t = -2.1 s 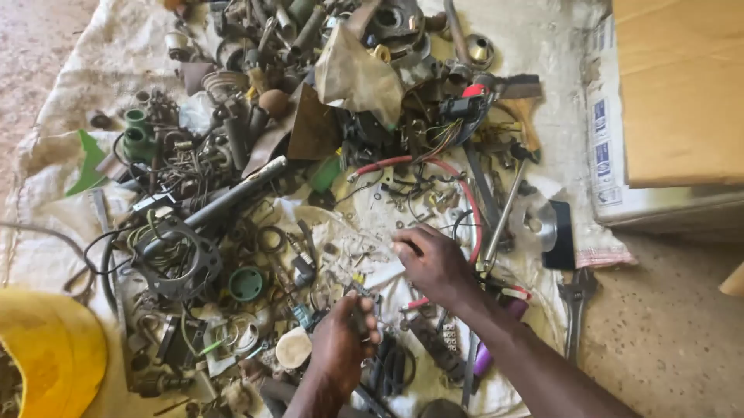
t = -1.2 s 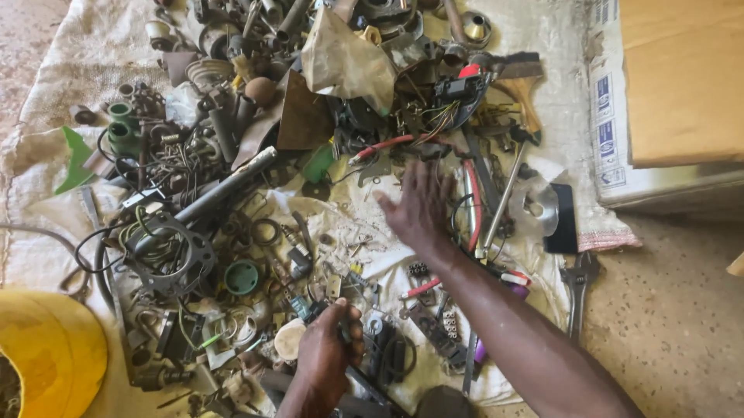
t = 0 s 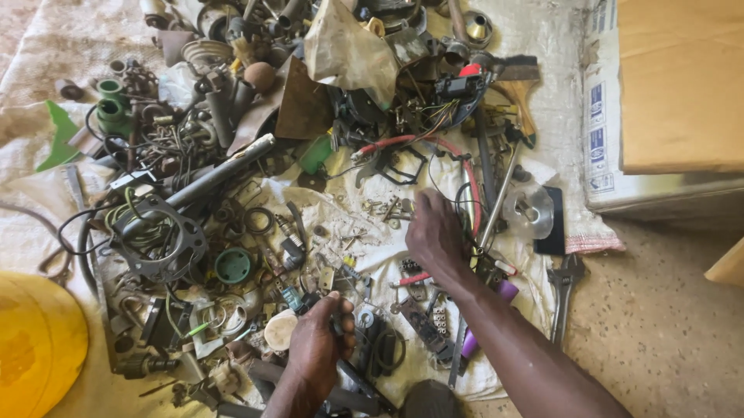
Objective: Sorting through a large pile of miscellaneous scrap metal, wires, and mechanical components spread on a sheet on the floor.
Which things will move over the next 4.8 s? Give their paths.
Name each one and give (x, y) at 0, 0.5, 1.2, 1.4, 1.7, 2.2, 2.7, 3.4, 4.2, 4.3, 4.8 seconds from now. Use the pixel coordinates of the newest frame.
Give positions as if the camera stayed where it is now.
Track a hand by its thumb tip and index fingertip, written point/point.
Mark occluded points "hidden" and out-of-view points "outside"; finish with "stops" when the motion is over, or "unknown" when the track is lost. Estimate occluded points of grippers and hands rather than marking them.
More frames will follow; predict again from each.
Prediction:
long rusty bolt: hidden hidden hidden hidden hidden hidden hidden (403, 216) (386, 207) (395, 211) (398, 237)
left hand: (334, 293)/(350, 311) (328, 294)/(354, 298) (337, 296)/(357, 299) (336, 293)/(354, 297) (338, 294)/(357, 297) (343, 295)/(360, 298) (337, 293)/(354, 295) (342, 286)/(360, 287) (335, 294)/(356, 290) (335, 294)/(356, 287) (326, 287)/(351, 280)
right hand: (419, 212)/(414, 197) (409, 233)/(402, 215) (410, 245)/(391, 228) (408, 235)/(402, 221) (410, 215)/(408, 198) (392, 236)/(389, 226) (413, 231)/(403, 216) (347, 306)/(335, 296) (398, 216)/(390, 203) (402, 219)/(400, 199) (393, 253)/(384, 236)

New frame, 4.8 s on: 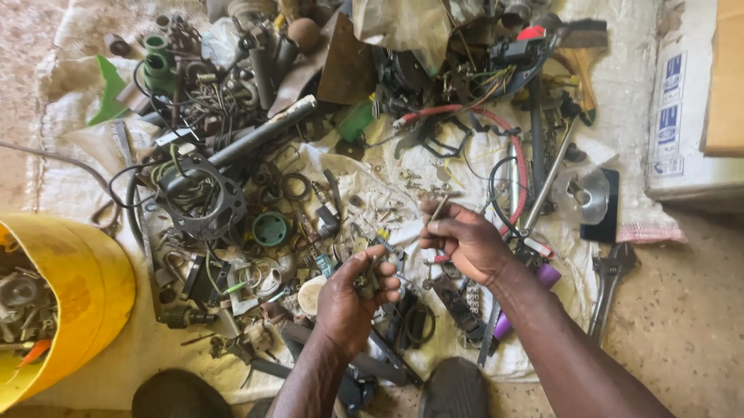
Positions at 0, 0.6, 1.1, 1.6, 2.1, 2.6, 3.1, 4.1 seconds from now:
long rusty bolt: (437, 210) (409, 240) (438, 198) (429, 209) hidden hidden hidden hidden
left hand: (360, 255)/(385, 251) (365, 259)/(385, 254) (362, 256)/(382, 251) (360, 256)/(381, 251) (367, 263)/(387, 266) (362, 264)/(382, 262) (366, 267)/(385, 264) (360, 256)/(388, 252)
right hand: (430, 226)/(421, 209) (426, 217)/(428, 209) (426, 211)/(425, 194) (423, 209)/(410, 199) (407, 194)/(399, 179) (447, 173)/(437, 158) (419, 190)/(418, 185) (372, 296)/(373, 279)

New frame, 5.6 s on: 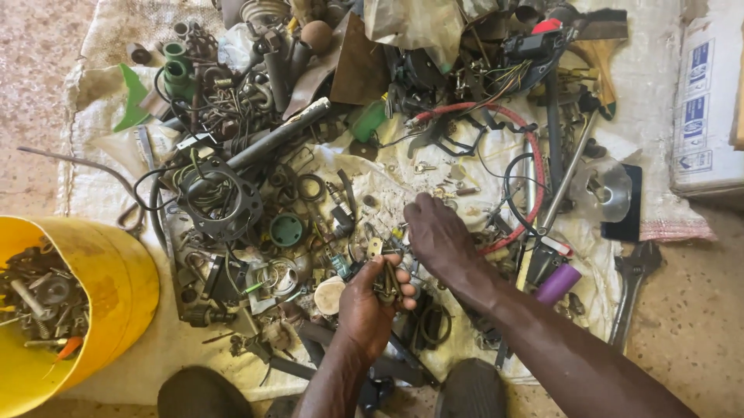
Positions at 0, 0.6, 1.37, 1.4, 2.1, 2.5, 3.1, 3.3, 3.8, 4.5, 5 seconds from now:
handful of bolts and screws: (387, 284) (379, 286) (386, 294) (386, 294) (379, 290) (375, 285) (318, 211) (351, 256) (362, 282) (355, 270) (361, 283)
left hand: (376, 259)/(400, 260) (367, 253)/(390, 263) (377, 261)/(397, 273) (377, 261)/(397, 272) (369, 258)/(389, 267) (367, 254)/(385, 262) (285, 164)/(323, 169) (339, 227)/(353, 226) (352, 242)/(368, 260) (342, 228)/(359, 247) (347, 241)/(365, 262)
right hand: (413, 218)/(414, 227) (444, 211)/(440, 204) (451, 168)/(440, 163) (451, 169)/(439, 159) (445, 180)/(439, 177) (437, 179)/(425, 181) (431, 186)/(421, 184) (411, 215)/(402, 215) outside (430, 167)/(418, 163) (404, 204)/(390, 175)

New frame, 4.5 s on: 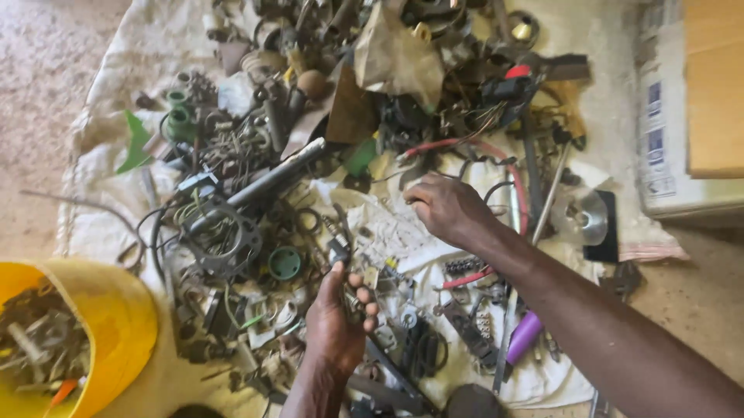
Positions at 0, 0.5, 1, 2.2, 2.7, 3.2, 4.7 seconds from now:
handful of bolts and screws: (352, 304) (359, 316) (364, 315) (366, 317) (367, 318) (366, 318) (14, 338)
left hand: (339, 263)/(355, 281) (343, 276)/(362, 295) (352, 277)/(363, 292) (357, 278)/(370, 298) (357, 278)/(372, 298) (354, 278)/(370, 298) outside
right hand: (419, 202)/(407, 198) (395, 236)/(381, 209) (464, 224)/(449, 219) (437, 235)/(444, 243) (436, 215)/(432, 211) (424, 248)/(424, 248) (386, 253)/(379, 242)

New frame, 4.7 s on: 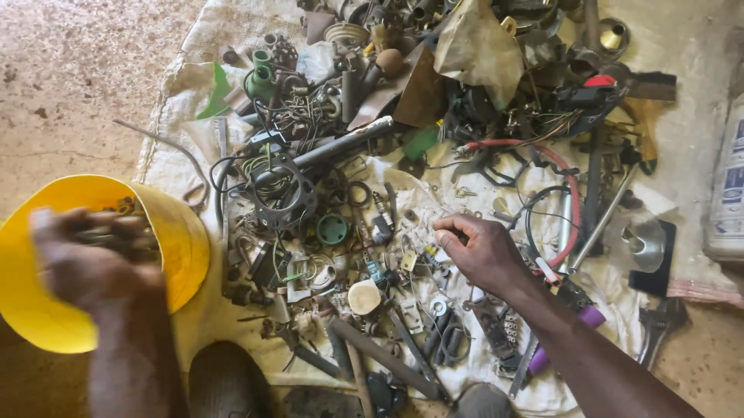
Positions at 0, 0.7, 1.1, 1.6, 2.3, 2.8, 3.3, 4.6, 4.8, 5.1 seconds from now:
black plastic housing with wires: (471, 109) (471, 109) (471, 109) (471, 109) (471, 109) (473, 105) (476, 138) (504, 258) (505, 292) (566, 339)
left hand: (43, 218)/(80, 219) (338, 256)/(348, 228) (372, 245)/(380, 238) (401, 266)/(409, 255) (407, 275)/(415, 265) (405, 266)/(414, 260) (396, 256)/(405, 249) (480, 282)/(470, 254) (481, 301)/(476, 277) (517, 267)/(523, 278)
right hand: (440, 236)/(433, 226) (392, 224)/(385, 210) (557, 325)/(542, 305) (613, 299)/(601, 299) (477, 208)/(475, 204) (452, 112)/(495, 72) (501, 133)/(505, 126) (516, 277)/(497, 259) (522, 314)/(514, 277) (593, 368)/(569, 314)

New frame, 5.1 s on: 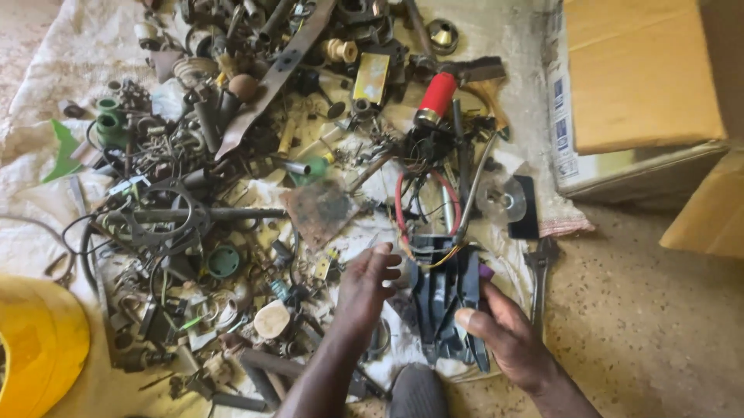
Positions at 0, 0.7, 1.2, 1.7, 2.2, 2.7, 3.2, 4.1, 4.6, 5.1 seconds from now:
black plastic housing with wires: (448, 296) (392, 315) (378, 333) (383, 330) (415, 149) (577, 113) (529, 161) (476, 214) (491, 275) (407, 312)
curved red cable: (430, 174) (329, 231) (319, 253) (257, 169) (240, 178) stops
crumpled translucent plastic bag: (327, 65) (327, 65) (327, 65) (327, 65) (327, 65) (327, 65) (327, 65) hidden hidden (339, 276)
left hand: (382, 244)/(401, 253) (344, 268)/(344, 255) (307, 250)/(311, 253) (180, 182)/(210, 189) (336, 274)/(321, 226) (365, 204)/(348, 181) (258, 246)/(267, 221) (322, 258)/(325, 240) (363, 267)/(346, 257) (372, 293)/(383, 282)
right hand: (464, 313)/(446, 273) (400, 341)/(403, 320) (384, 365)/(376, 340) (384, 351)/(381, 332) (414, 186)/(415, 165) (705, 88)/(675, 51) unknown

